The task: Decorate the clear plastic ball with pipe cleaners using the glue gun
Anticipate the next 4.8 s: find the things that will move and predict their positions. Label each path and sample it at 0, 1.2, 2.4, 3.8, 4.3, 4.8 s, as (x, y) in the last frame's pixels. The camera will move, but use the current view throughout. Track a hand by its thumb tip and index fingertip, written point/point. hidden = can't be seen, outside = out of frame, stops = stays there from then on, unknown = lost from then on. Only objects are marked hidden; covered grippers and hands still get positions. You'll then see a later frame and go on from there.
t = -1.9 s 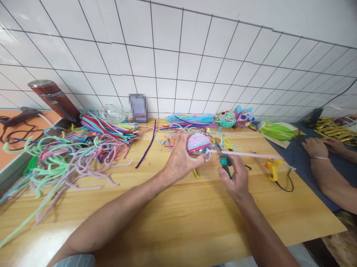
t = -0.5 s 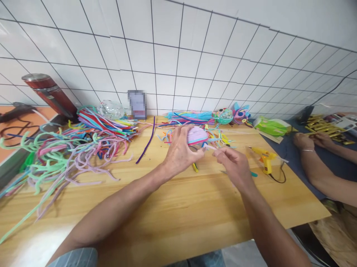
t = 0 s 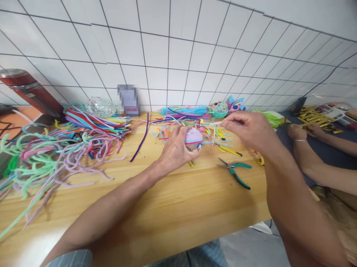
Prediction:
clear plastic ball with pipe cleaner stripes and blue fins: (193, 139) (196, 138) (197, 141) (192, 144) (189, 144) (191, 151)
pale pink pipe cleaner piece: (216, 123) (233, 149) stops
left hand: (195, 147)/(192, 129) (202, 147)/(191, 125) (200, 148)/(190, 128) (194, 147)/(183, 128) unknown
right hand: (222, 124)/(222, 129) (201, 147)/(207, 134) (200, 151)/(211, 138) (185, 165)/(212, 144) (183, 162)/(197, 142) (189, 161)/(196, 141)

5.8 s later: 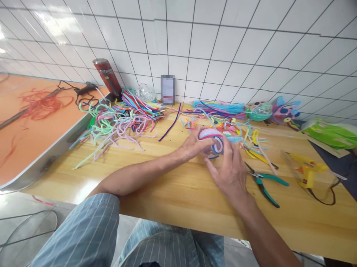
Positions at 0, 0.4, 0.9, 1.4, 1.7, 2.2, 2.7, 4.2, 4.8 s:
clear plastic ball with pipe cleaner stripes and blue fins: (211, 142) (206, 163) (196, 170) (199, 169) (200, 169) (200, 168) (200, 167) (195, 168) (196, 169)
left hand: (216, 141)/(210, 131) (212, 159)/(208, 151) (211, 164)/(202, 160) (203, 164)/(199, 157) (200, 180)/(204, 164) (202, 176)/(205, 163) (198, 174)/(205, 167) (196, 173)/(204, 168) (194, 177)/(201, 172)
right hand: (206, 155)/(223, 135) (202, 175)/(218, 159) (193, 176)/(205, 165) (192, 178)/(200, 170) (197, 177)/(201, 169) (196, 180)/(207, 165) (200, 182)/(214, 161) (196, 185)/(208, 167) (202, 186)/(216, 168)

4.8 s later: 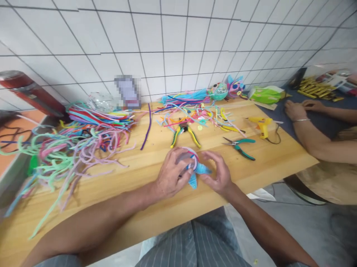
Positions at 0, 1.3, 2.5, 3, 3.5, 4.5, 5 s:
yellow hot glue gun: (262, 125) (224, 128) (212, 145) stops
left hand: (188, 169)/(193, 162) (185, 169)/(188, 158) (186, 168)/(188, 153) stops
right hand: (198, 174)/(203, 153) (220, 138)/(223, 140) (209, 151)/(218, 153) stops

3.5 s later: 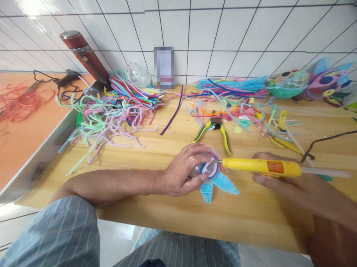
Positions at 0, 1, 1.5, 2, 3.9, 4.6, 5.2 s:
yellow hot glue gun: (262, 168) (262, 167) (262, 167) hidden outside outside outside
left hand: (206, 179)/(216, 162) (207, 179)/(217, 162) (207, 180)/(216, 162) (206, 180)/(216, 162) (205, 179)/(215, 166) (208, 183)/(216, 171) (209, 181)/(216, 171)

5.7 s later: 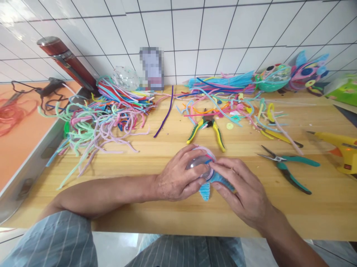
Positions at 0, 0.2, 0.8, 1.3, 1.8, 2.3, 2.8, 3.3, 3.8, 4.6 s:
left hand: (202, 181)/(209, 170) (203, 181)/(210, 171) (203, 181)/(210, 172) (205, 182)/(212, 173) (205, 181)/(211, 173) (204, 182)/(209, 168) (203, 179)/(209, 170) (201, 174)/(209, 164) (202, 179)/(209, 164) (204, 175)/(209, 164)
right hand: (215, 179)/(207, 165) (216, 180)/(208, 164) (216, 180)/(207, 166) (216, 181)/(207, 166) (216, 181)/(208, 165) (210, 179)/(207, 165) (209, 176)/(208, 163) (210, 173)/(206, 160) (210, 171)/(205, 159) (210, 171)/(208, 158)

